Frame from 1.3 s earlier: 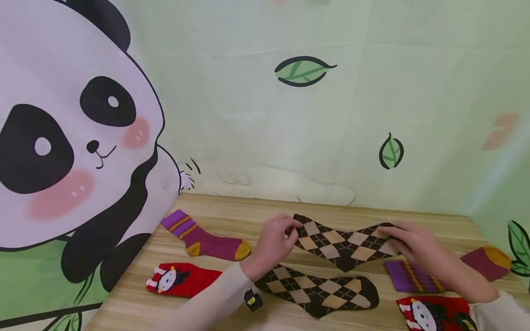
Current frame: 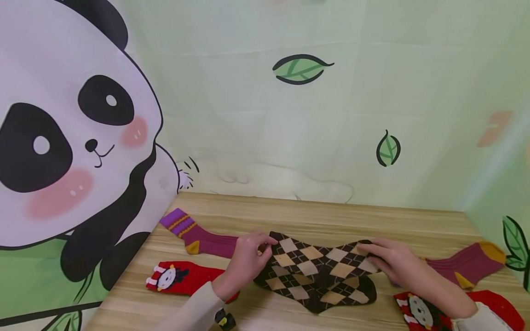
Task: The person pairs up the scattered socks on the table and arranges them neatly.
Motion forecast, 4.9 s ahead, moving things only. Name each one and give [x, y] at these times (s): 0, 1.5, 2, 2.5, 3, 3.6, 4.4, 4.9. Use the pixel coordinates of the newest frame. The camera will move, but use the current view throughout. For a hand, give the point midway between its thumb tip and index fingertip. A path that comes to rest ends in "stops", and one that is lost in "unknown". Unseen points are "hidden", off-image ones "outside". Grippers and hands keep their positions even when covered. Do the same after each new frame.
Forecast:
brown argyle sock: [320, 262] [315, 284] stops
left hand: [270, 239] [266, 257] [266, 259] [266, 260] [265, 260] [265, 261] [268, 261] [279, 268]
right hand: [352, 247] [343, 267] [343, 269] [344, 271] [346, 273] [346, 274] [342, 271] [329, 277]

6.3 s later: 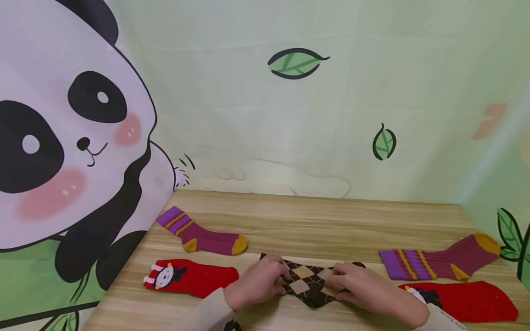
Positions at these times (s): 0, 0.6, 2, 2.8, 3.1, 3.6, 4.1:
brown argyle sock: [313, 281] [313, 271] [313, 235] [313, 221] stops
left hand: [283, 277] [285, 265] [287, 231] [286, 217] stops
right hand: [322, 283] [323, 273] [323, 233] [323, 219] [324, 217] [324, 216] [315, 216]

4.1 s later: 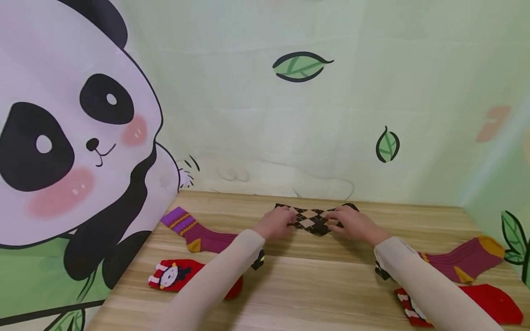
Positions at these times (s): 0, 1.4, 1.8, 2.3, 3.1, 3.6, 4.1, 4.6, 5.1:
left hand: [289, 219] [231, 211] [215, 212] [203, 212] [195, 216] stops
right hand: [319, 218] [261, 215] [246, 219] [230, 227] [225, 238] [229, 241] stops

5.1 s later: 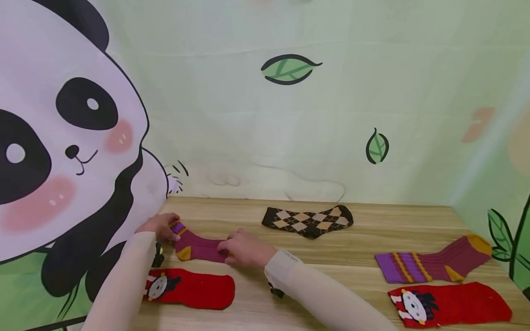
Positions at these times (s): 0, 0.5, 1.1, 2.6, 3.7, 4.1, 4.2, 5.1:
purple sock with yellow stripes: [194, 246] [194, 245] [193, 245] [201, 247] [210, 252] [216, 253] [219, 253] [243, 256]
left hand: [183, 224] [182, 224] [176, 221] [170, 215] [171, 223] [175, 226] [176, 227] [193, 237]
right hand: [223, 249] [223, 249] [225, 247] [234, 245] [244, 246] [252, 246] [255, 246] [284, 246]

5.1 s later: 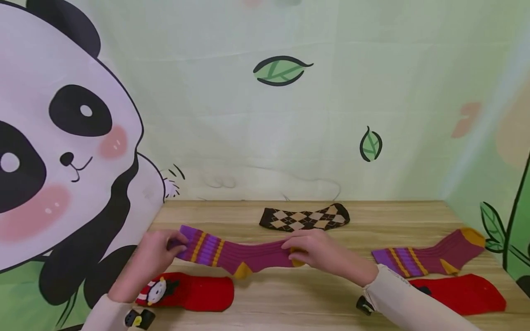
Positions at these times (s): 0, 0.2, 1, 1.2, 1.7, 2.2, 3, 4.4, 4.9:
purple sock with yellow stripes: [241, 257] [251, 258] [274, 267] [280, 269] [294, 273] [305, 281] [312, 295] [316, 302] [315, 302]
left hand: [191, 239] [199, 243] [219, 253] [223, 255] [236, 259] [245, 265] [252, 277] [258, 283] [257, 281]
right hand: [282, 246] [291, 246] [313, 252] [319, 253] [334, 257] [344, 266] [346, 273] [349, 279] [349, 278]

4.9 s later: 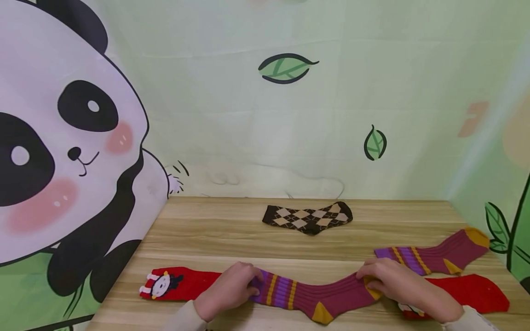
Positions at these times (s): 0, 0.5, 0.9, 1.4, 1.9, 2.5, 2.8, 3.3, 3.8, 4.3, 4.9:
left hand: [260, 277] [258, 276] [258, 277] [259, 278] [259, 278] [265, 271] [278, 259] [308, 239] [335, 232] [355, 231] [379, 230]
right hand: [351, 275] [349, 273] [349, 274] [349, 276] [349, 275] [348, 268] [354, 256] [373, 234] [389, 224] [402, 217] [422, 216]

